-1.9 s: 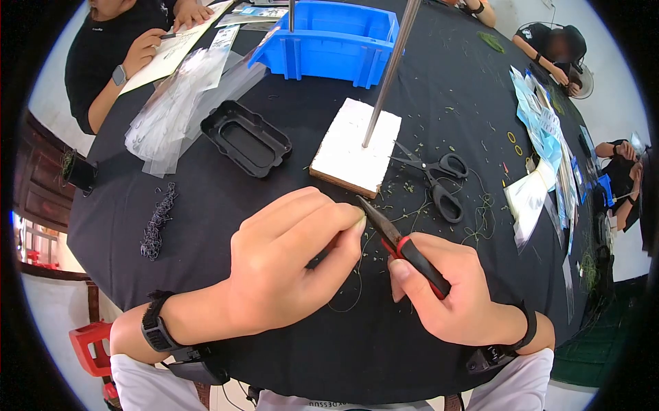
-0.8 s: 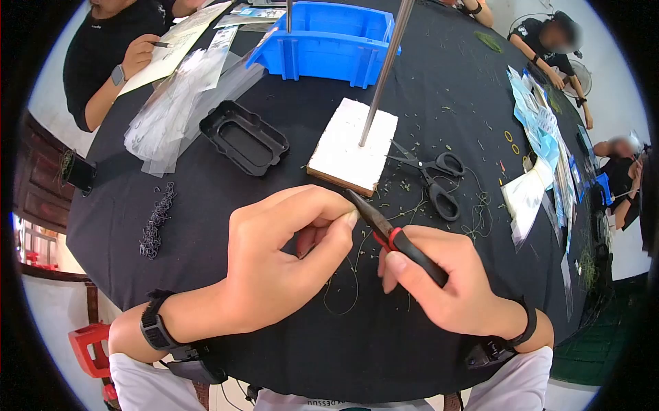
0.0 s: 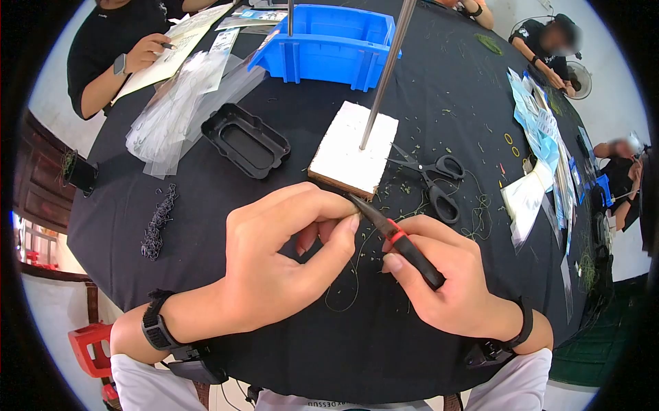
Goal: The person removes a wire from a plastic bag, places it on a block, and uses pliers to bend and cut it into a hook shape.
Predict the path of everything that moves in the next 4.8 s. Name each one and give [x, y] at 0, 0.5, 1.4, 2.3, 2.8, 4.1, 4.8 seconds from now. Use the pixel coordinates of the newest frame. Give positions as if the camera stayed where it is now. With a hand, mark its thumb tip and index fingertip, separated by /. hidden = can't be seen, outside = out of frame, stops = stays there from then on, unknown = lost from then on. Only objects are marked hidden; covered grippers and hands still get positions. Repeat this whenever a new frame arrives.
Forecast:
red and black needle-nose pliers: [392, 232] [391, 242] [395, 240] [399, 214] [405, 222] [399, 212] [399, 212]
black scissors: [424, 171] [424, 171] [424, 171] [424, 171] [424, 171] [426, 167] [397, 225]
small wire hook: [359, 211] [356, 211] [361, 204] [353, 197] [362, 204] [370, 214] [363, 199]
left hand: [343, 223]/[348, 217] [340, 228]/[355, 222] [342, 217]/[357, 210] [337, 198]/[349, 202] [346, 207]/[355, 209] [358, 208]/[362, 208] [344, 200]/[349, 202]
right hand: [388, 261]/[390, 247] [386, 277]/[383, 279] [390, 276]/[391, 279] [387, 251]/[399, 224] [388, 256]/[403, 241] [450, 191]/[457, 162] [406, 294]/[401, 252]

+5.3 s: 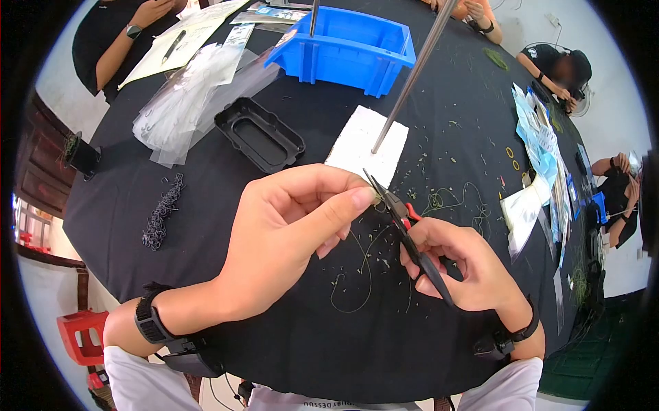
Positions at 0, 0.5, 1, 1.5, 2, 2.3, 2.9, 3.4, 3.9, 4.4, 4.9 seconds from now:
black scissors: [401, 226] [400, 223] [422, 206] [417, 178] stops
thin green thread: [368, 262] [368, 262] [367, 260] [372, 277] [388, 312] [377, 337] [366, 272] stops
small wire hook: [378, 198] [377, 198] [375, 192] [398, 217] [407, 222] [413, 225] [426, 231] [456, 225] [436, 239] [416, 251] [407, 262]
left hand: [363, 192]/[368, 198] [361, 186]/[363, 199] [361, 189]/[366, 191] [383, 218]/[389, 215] [337, 263]/[337, 310] [322, 269]/[309, 311] [307, 254]/[309, 184] [369, 286]/[367, 270] [369, 179]/[410, 228] [395, 262]/[400, 260] [387, 264]/[393, 260]
right hand: [406, 287]/[409, 252] [409, 279]/[412, 254] [420, 255]/[439, 241] [407, 238]/[403, 227] [383, 273]/[361, 249] [375, 292]/[355, 286] [438, 243]/[443, 238] [462, 243]/[474, 221] [453, 250]/[466, 229] [436, 262]/[441, 249] [421, 265]/[421, 255]

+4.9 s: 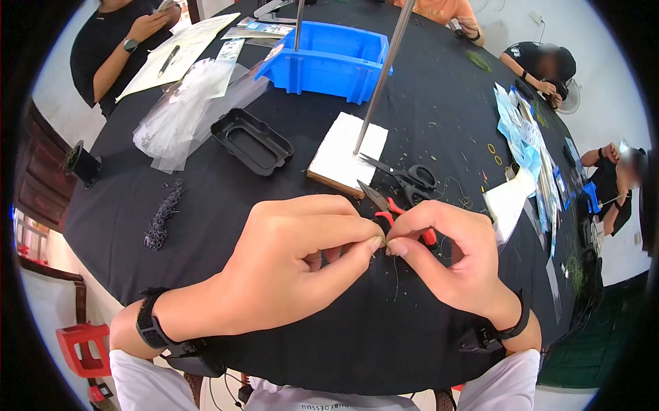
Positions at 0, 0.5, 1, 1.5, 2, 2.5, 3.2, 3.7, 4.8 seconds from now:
thin green thread: [338, 235] [338, 235] [338, 235] [338, 235] [338, 235] [338, 235] [338, 235] [286, 268] [365, 221]
small wire hook: [384, 242] [379, 236] [378, 238] [375, 234] [373, 233] [348, 184] [349, 185] [347, 175] hidden
left hand: [365, 244]/[371, 240] [359, 238]/[367, 233] [356, 239]/[370, 230] [360, 236]/[361, 236] [361, 235]/[366, 242] [335, 185]/[344, 194] [334, 187]/[344, 194] [328, 179]/[339, 186] [361, 205]/[370, 216]
right hand: [398, 245]/[397, 235] [389, 243]/[385, 237] [385, 242]/[370, 248] [388, 241]/[382, 237] [386, 235]/[386, 228] [392, 230]/[403, 213] [391, 232]/[402, 215] [337, 269]/[339, 260] [399, 227]/[402, 216]

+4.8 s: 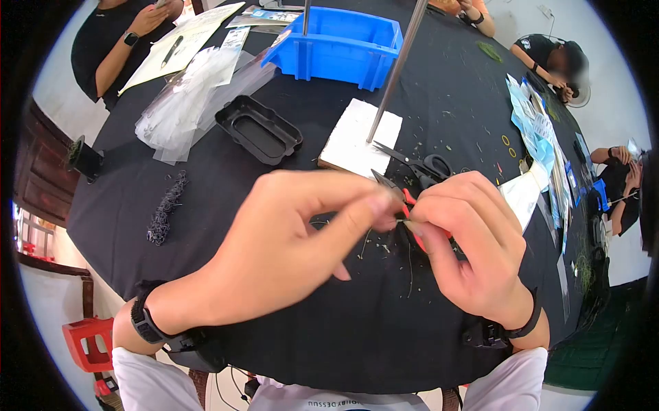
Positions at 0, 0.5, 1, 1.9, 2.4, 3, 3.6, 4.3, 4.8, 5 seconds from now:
red and black needle-nose pliers: [404, 199] [404, 199] [404, 199] [424, 184] [420, 181] [417, 192] [407, 193] [411, 204] stops
thin green thread: [399, 221] [393, 223] [383, 216] [386, 210] [392, 221] [389, 223] [358, 178] [363, 180] [369, 182] [367, 184]
small wire hook: hidden [388, 224] [382, 216] [387, 212] [390, 218] [387, 223] [361, 180] [365, 183] stops
left hand: [379, 197]/[388, 209] [374, 234]/[379, 247] [374, 222]/[375, 239] [372, 216]/[380, 235] [372, 232]/[382, 240] [370, 236]/[376, 233] [348, 180]/[359, 207] [353, 184]/[362, 209] [356, 189]/[360, 213] [355, 192]/[356, 214]
right hand: [418, 221]/[424, 210] [409, 223]/[411, 214] [407, 219]/[415, 197] [405, 228]/[395, 213] [400, 229]/[397, 222] [396, 233]/[400, 220] [406, 226]/[408, 198] [397, 233]/[418, 214] [402, 224]/[419, 210] [401, 222]/[415, 213]

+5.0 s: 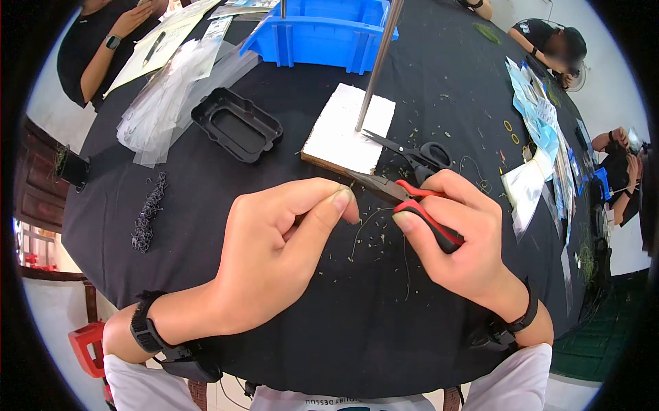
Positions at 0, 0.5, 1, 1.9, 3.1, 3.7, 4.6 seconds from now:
red and black needle-nose pliers: [406, 196] [410, 166] [405, 186] [407, 211] [394, 215] [388, 214] [385, 216]
thin green thread: [348, 186] [374, 215] [380, 226] [380, 237] [352, 184] [346, 183] [342, 193]
small wire hook: [352, 183] [379, 213] [382, 225] [381, 234] [352, 175] [346, 176] [341, 184]
left hand: [338, 192]/[342, 216] [360, 220]/[360, 238] [356, 232]/[361, 235] [367, 234]/[370, 240] [335, 193]/[335, 191] [332, 191]/[332, 189] [334, 185]/[334, 194]
right hand: [395, 223]/[410, 212] [393, 221]/[389, 200] [401, 230]/[399, 212] [399, 225]/[403, 213] [386, 248]/[388, 244] [391, 246]/[385, 256] [397, 238]/[385, 256]

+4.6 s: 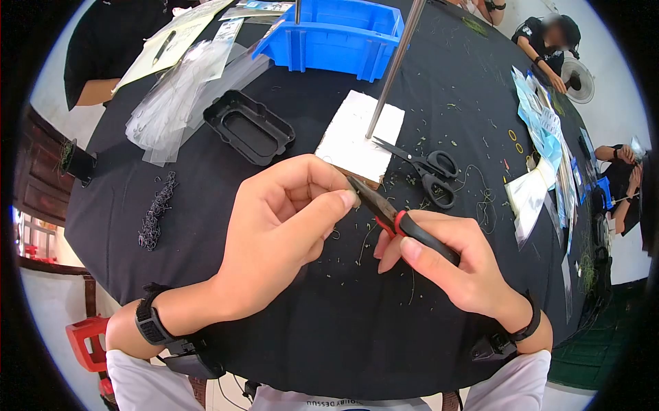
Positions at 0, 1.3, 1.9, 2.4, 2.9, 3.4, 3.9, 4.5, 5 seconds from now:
right hand: [406, 243]/[393, 261] [392, 256]/[389, 254] [391, 261]/[396, 263] [401, 246]/[392, 272] [403, 244]/[406, 278] [402, 240]/[396, 270] [398, 250]/[402, 242] [402, 249]/[394, 250] [400, 252]/[400, 249]

